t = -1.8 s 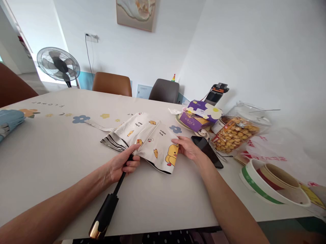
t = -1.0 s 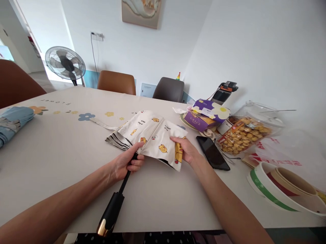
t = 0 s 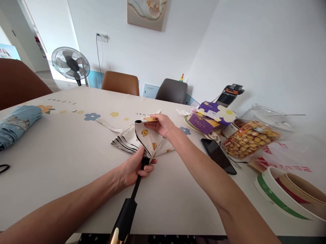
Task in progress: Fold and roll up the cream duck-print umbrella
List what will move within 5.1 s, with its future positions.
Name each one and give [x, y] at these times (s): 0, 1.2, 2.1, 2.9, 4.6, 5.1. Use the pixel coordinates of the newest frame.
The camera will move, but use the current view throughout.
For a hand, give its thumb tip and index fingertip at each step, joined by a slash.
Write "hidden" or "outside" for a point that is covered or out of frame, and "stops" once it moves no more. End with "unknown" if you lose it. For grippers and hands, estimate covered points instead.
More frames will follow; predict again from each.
cream duck-print umbrella: [147, 146] [148, 138] [148, 133] [169, 133] [158, 140] [158, 110]
left hand: [148, 146]/[153, 154] [149, 140]/[153, 149] [158, 157]/[156, 156] [140, 132]/[141, 134] [159, 136]/[154, 128] [152, 93]/[152, 97]
right hand: [150, 116]/[149, 115] [167, 108]/[163, 111] [143, 146]/[140, 147] [173, 145]/[176, 147] [157, 148]/[163, 156] [157, 126]/[160, 130]

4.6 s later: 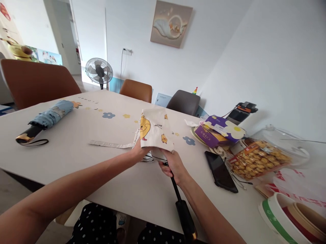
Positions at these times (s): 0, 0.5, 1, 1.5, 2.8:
cream duck-print umbrella: [159, 140] [162, 115] [172, 117] [181, 121] [179, 140]
left hand: [161, 137]/[158, 130] [159, 101]/[159, 104] [141, 86]/[153, 95] [170, 103]/[171, 101] [168, 125]/[169, 125]
right hand: [158, 147]/[162, 155] [160, 128]/[162, 131] [164, 133]/[172, 132] [166, 146]/[173, 144] [166, 162]/[170, 153]

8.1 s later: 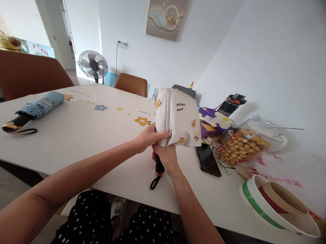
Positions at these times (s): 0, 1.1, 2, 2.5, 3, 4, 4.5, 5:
cream duck-print umbrella: [168, 127] [152, 126] [155, 128] [157, 131] [163, 128] [164, 134] [160, 131] [160, 132]
right hand: [154, 146]/[155, 144] [141, 141]/[142, 142] [146, 144]/[146, 148] [148, 145]/[152, 150] [152, 143]/[156, 147] [149, 144]/[151, 144] [161, 130]/[156, 141] [156, 141]/[160, 142]

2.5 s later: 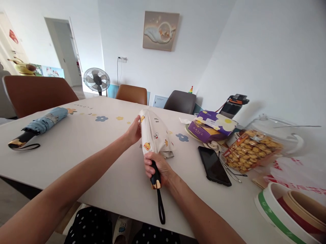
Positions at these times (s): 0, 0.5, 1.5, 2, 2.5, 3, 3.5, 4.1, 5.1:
cream duck-print umbrella: [153, 139] [161, 136] [161, 142] [157, 139] [158, 139] [160, 139] [155, 138] [161, 143] [160, 143]
left hand: [141, 115]/[146, 120] [149, 116]/[147, 116] [165, 120]/[171, 123] [128, 127]/[131, 127] [126, 134]/[132, 138] [157, 129]/[154, 132] [154, 128]/[154, 127] [148, 119]/[146, 114] [161, 118]/[166, 118]
right hand: [144, 155]/[149, 159] [149, 152]/[153, 155] [147, 153]/[148, 153] [158, 138]/[153, 149] [153, 149]/[158, 150] [152, 152]/[157, 154] [146, 154]/[149, 156] [147, 150]/[150, 151] [147, 151]/[147, 153]

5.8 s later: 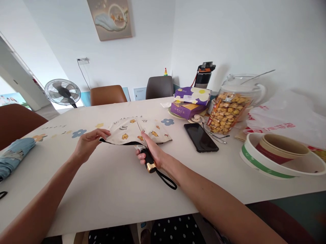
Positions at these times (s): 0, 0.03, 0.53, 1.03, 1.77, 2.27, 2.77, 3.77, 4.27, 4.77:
cream duck-print umbrella: [139, 135] [138, 135] [137, 138] [136, 139] [135, 137] [132, 138] [138, 141] [136, 140] stops
left hand: [102, 141]/[104, 141] [102, 142]/[105, 143] [109, 153]/[113, 153] unknown
right hand: [141, 131]/[139, 146] [141, 132]/[139, 146] [135, 150]/[141, 149] [134, 153]/[137, 152] [133, 154]/[137, 154] [128, 154]/[131, 153] [129, 155]/[133, 155] [128, 153]/[132, 154] [138, 134]/[133, 150] [134, 147]/[137, 150]

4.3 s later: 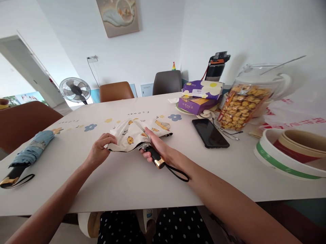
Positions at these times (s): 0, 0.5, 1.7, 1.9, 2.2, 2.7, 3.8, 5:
cream duck-print umbrella: [140, 136] [142, 134] [143, 129] [143, 129] [140, 129] [145, 121] [134, 130] [138, 134]
left hand: [112, 146]/[115, 147] [117, 151]/[122, 153] [139, 119]/[138, 123] [137, 117]/[140, 119] [132, 118]/[139, 118] [140, 124]/[145, 127] [141, 130]/[138, 130] [125, 122]/[124, 123]
right hand: [145, 128]/[140, 144] [141, 140]/[144, 143] [143, 149]/[146, 147] [142, 149]/[146, 148] [139, 148]/[144, 149] [145, 134]/[150, 140] [137, 149]/[143, 153] [138, 147]/[145, 155]

